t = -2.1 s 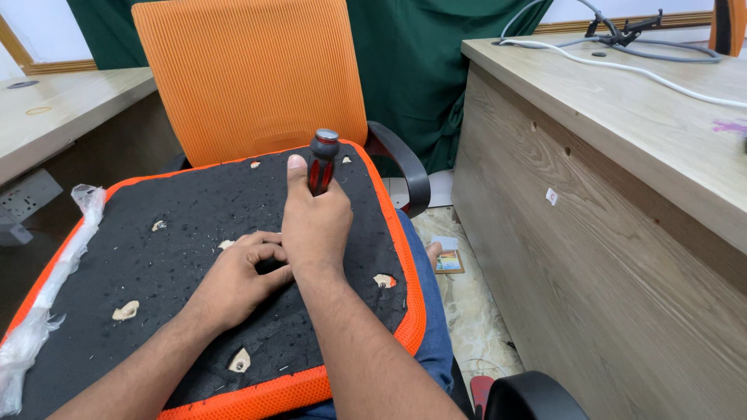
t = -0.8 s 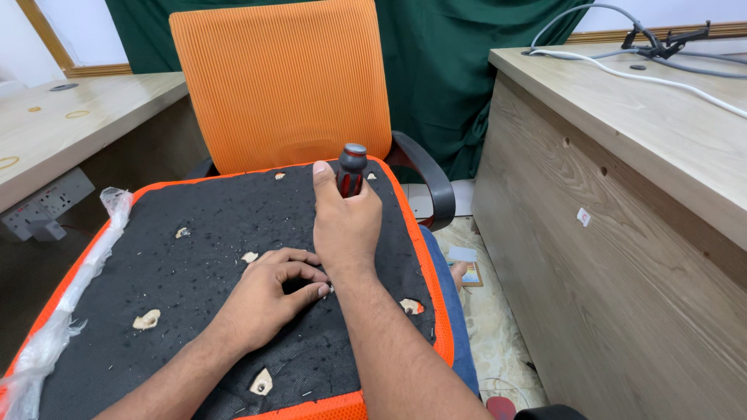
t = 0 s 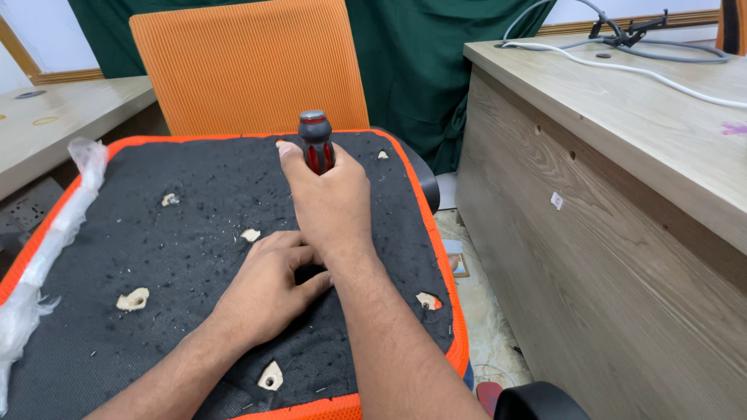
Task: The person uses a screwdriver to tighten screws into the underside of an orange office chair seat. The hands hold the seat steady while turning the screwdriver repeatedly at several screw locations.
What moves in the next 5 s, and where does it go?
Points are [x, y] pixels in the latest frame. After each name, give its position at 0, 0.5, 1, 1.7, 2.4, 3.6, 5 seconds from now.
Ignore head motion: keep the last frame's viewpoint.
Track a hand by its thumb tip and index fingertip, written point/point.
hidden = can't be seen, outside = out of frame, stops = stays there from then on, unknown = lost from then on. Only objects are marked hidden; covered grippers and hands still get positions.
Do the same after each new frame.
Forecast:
red and black screwdriver: [320, 167] [326, 183] [282, 209] [213, 236] [229, 211] [224, 219] [231, 217]
small metal screw: hidden hidden hidden [215, 316] [143, 312] [133, 318] hidden
left hand: [331, 278]/[329, 262] [317, 272]/[316, 259] [277, 280]/[279, 266] [232, 328]/[234, 282] [172, 311]/[173, 302] [134, 320]/[137, 314] [135, 322]/[140, 306]
right hand: [286, 150]/[297, 185] [302, 178]/[305, 203] [274, 213]/[283, 229] [231, 257]/[249, 258] [196, 229]/[201, 236] [191, 237]/[196, 241] [200, 234]/[205, 241]

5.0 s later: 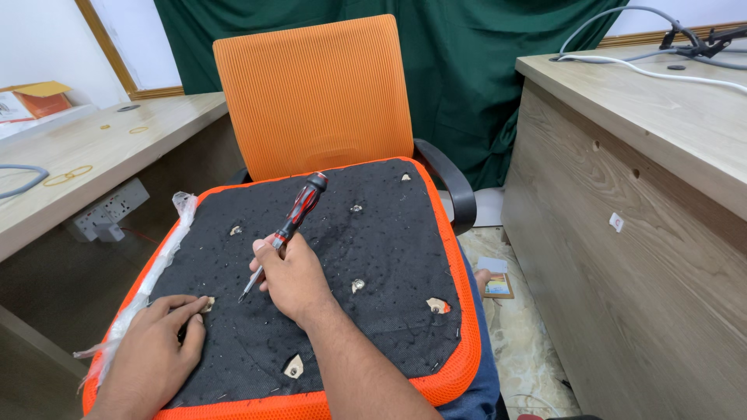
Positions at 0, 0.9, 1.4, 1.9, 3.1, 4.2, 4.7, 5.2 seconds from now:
red and black screwdriver: [287, 230] [241, 245] [235, 247] [236, 247] [242, 245] [231, 246] [173, 249] [174, 255]
small metal screw: hidden hidden [184, 324] [197, 317] [196, 305] [205, 303] hidden hidden
left hand: [199, 320]/[203, 306] [200, 318]/[200, 308] [181, 348]/[202, 306] [200, 328]/[202, 308] [192, 299]/[197, 286] [209, 309]/[207, 297] [197, 312]/[187, 309] [193, 312]/[173, 302]
right hand: [259, 244]/[262, 251] [215, 265]/[231, 266] [204, 271]/[226, 272] [204, 269]/[225, 271] [210, 266]/[228, 272] [205, 268]/[226, 266] [163, 271]/[176, 252] [161, 275]/[176, 257]

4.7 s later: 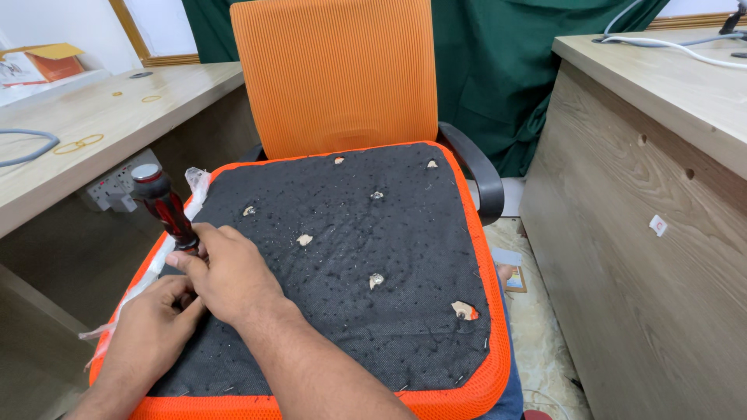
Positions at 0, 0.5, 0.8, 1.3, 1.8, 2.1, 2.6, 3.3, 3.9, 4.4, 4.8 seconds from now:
red and black screwdriver: [182, 232] [184, 239] [169, 248] [164, 254] [156, 257] [158, 245] [168, 235] [184, 227] [157, 243] [161, 237] [171, 233]
left hand: [207, 297]/[197, 293] [203, 297]/[182, 284] [201, 298]/[184, 278] [200, 298]/[190, 282] [201, 299]/[190, 289] [209, 302]/[191, 290] [219, 302]/[204, 273] [228, 307]/[205, 265] [224, 312]/[201, 301] [226, 309]/[208, 282] [224, 308]/[207, 286]
right hand: [172, 256]/[186, 236] [169, 261]/[186, 240] [164, 272]/[175, 241] [168, 276]/[172, 247] [171, 280]/[184, 261] [173, 276]/[184, 254] [184, 264]/[185, 244] [194, 262]/[194, 260] [188, 281]/[193, 268] stops

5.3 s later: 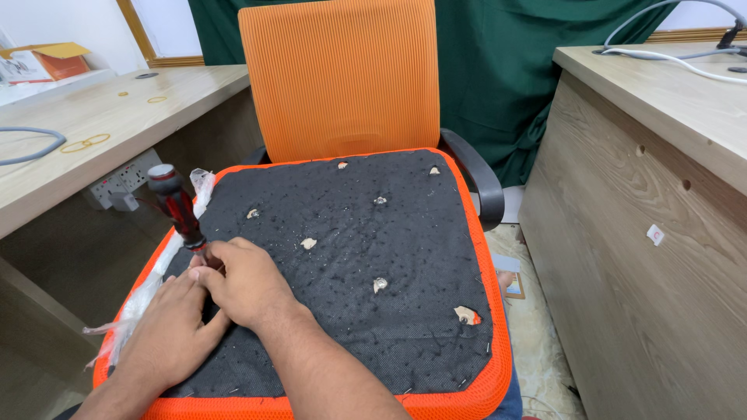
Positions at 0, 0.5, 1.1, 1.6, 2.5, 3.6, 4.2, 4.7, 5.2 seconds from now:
red and black screwdriver: [190, 230] [181, 239] [178, 231] [180, 230] [188, 236] [197, 228] [193, 233] [186, 234] [208, 228]

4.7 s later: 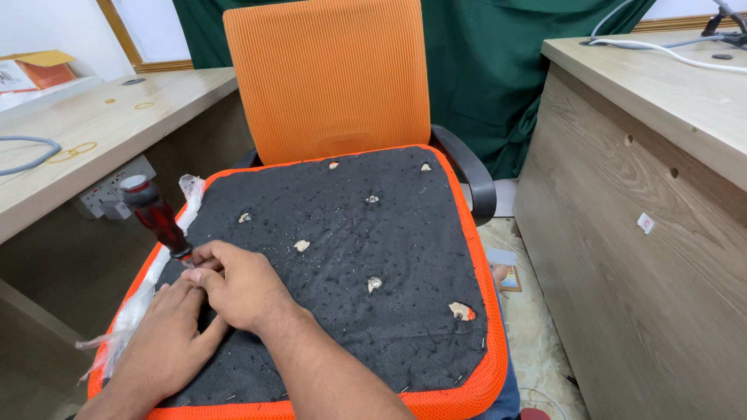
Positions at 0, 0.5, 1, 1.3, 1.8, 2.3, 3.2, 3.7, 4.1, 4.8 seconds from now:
red and black screwdriver: [173, 239] [196, 233] [204, 235] [226, 223] [257, 205] [378, 187] [442, 175] [433, 169] [446, 118] [426, 148]
small metal screw: [372, 199] [372, 199] [372, 199] [372, 199] [372, 199] [372, 199] [372, 199] hidden hidden [394, 217]
left hand: [224, 316]/[205, 284] [228, 314]/[209, 276] [232, 311]/[205, 273] [230, 310]/[207, 275] [249, 312]/[255, 284] [327, 274]/[338, 249] [393, 273]/[395, 241] [388, 241]/[384, 219] [399, 216]/[393, 184] [398, 226]/[402, 197]
right hand: [187, 272]/[191, 260] [195, 267]/[196, 257] [200, 269]/[204, 263] [212, 252]/[215, 243] [237, 234]/[240, 227] [358, 205]/[358, 199] [411, 193]/[415, 189] [404, 179]/[411, 174] [417, 136]/[425, 143] [404, 169]/[420, 154]

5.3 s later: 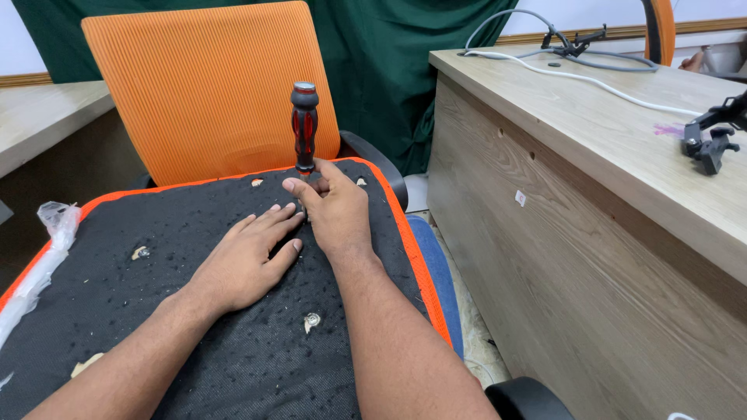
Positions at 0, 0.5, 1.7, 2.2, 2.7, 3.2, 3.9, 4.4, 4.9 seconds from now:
red and black screwdriver: [305, 155] [310, 155] [289, 162] [287, 151] [283, 159] [271, 167] [277, 159] [280, 159] [286, 159]
left hand: [295, 247]/[300, 213] [292, 253]/[295, 222] [290, 253]/[290, 222] stops
right hand: [287, 183]/[303, 162] [289, 181]/[309, 160] [283, 189]/[289, 190] [288, 193]/[291, 185] [284, 196]/[290, 194] [280, 201]/[283, 191] [284, 195]/[285, 185] [282, 199]/[288, 188] [287, 198]/[294, 183]

